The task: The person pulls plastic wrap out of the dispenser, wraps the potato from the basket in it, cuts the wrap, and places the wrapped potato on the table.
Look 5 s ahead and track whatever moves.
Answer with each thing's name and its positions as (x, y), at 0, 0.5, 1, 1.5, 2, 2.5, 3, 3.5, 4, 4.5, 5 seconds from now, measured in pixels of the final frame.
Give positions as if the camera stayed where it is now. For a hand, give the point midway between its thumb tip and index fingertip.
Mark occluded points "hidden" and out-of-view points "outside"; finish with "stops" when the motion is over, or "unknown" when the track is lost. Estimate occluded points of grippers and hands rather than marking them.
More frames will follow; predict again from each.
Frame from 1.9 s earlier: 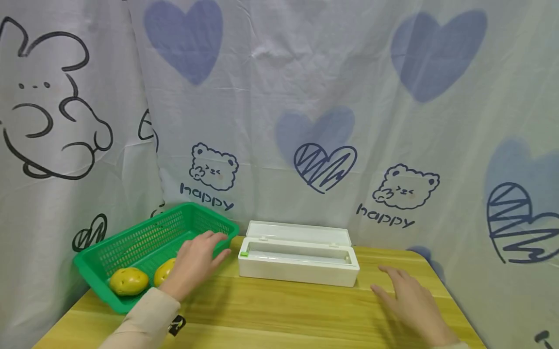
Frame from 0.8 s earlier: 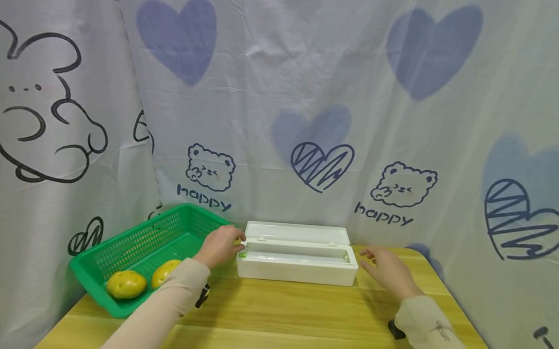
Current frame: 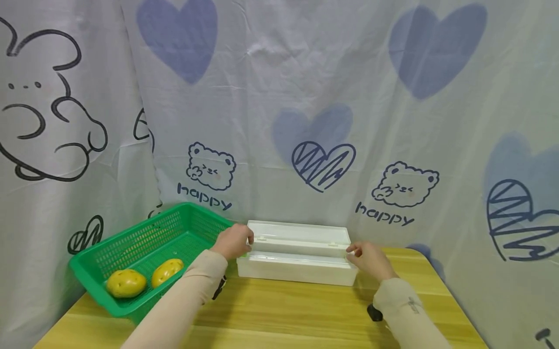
left hand: (250, 244) (251, 246) (251, 246) (249, 243) (249, 243) (249, 242) (249, 241) (250, 239) (250, 238) (249, 236) (248, 232)
right hand: (342, 251) (337, 251) (333, 252) (335, 251) (336, 251) (337, 251) (338, 249) (339, 247) (339, 244) (339, 241) (340, 238)

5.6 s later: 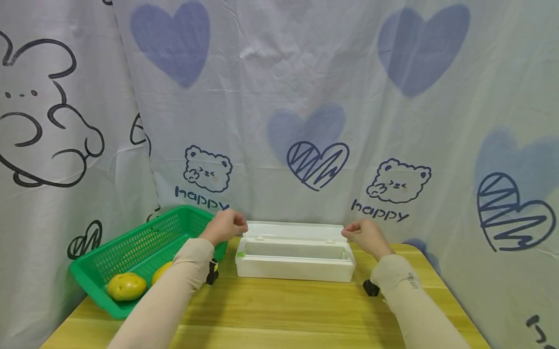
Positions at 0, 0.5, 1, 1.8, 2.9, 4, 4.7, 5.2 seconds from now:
clear plastic wrap: (295, 246) (295, 244) (295, 241) (296, 237) (297, 229) (299, 221) (300, 217) (300, 212)
left hand: (247, 227) (246, 224) (246, 220) (246, 213) (246, 201) (247, 188) (246, 178) (246, 171)
right hand: (338, 232) (339, 228) (340, 225) (341, 217) (345, 207) (349, 193) (351, 183) (353, 176)

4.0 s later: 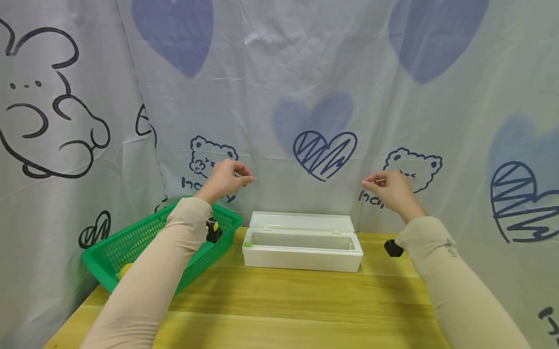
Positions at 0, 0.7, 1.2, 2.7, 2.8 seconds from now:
left hand: (253, 180) (252, 170) (252, 162) (242, 181) (239, 200)
right hand: (357, 184) (359, 174) (361, 167) (374, 178) (376, 194)

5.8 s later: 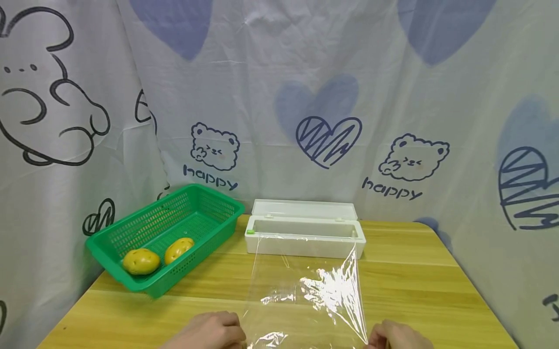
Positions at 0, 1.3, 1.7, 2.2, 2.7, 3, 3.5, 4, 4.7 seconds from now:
left hand: (242, 339) (210, 252) (197, 226) (194, 216) (192, 233) (190, 240) stops
right hand: (359, 341) (357, 307) (361, 297) (364, 291) (367, 289) (368, 290) (370, 291) stops

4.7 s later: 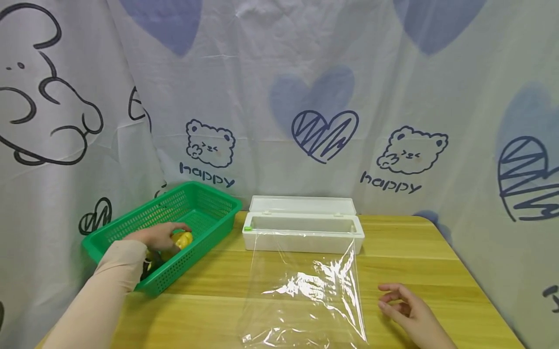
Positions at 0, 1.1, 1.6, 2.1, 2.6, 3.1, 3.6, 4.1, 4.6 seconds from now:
yellow potato: (181, 241) (198, 222) (224, 225) (249, 236) (267, 254) (282, 276) (293, 296) (304, 306) (303, 307)
left hand: (188, 238) (210, 221) (232, 224) (256, 236) (273, 253) (287, 272) (296, 292) (305, 302) (306, 303)

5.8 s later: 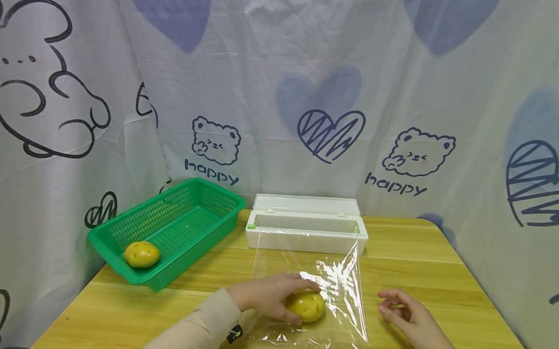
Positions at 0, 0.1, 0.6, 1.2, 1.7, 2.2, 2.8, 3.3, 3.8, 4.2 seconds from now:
clear plastic wrap: (310, 280) (310, 280) (310, 280) (310, 280) (310, 280) (304, 289) (304, 289) (304, 286) (304, 280) (305, 280)
left hand: (307, 299) (307, 300) (306, 294) (277, 290) (250, 330) (241, 334) (240, 329) (241, 313) (245, 294) (246, 291)
right hand: (371, 294) (371, 295) (371, 295) (367, 299) (358, 332) (356, 343) (359, 344) (359, 330) (359, 313) (357, 308)

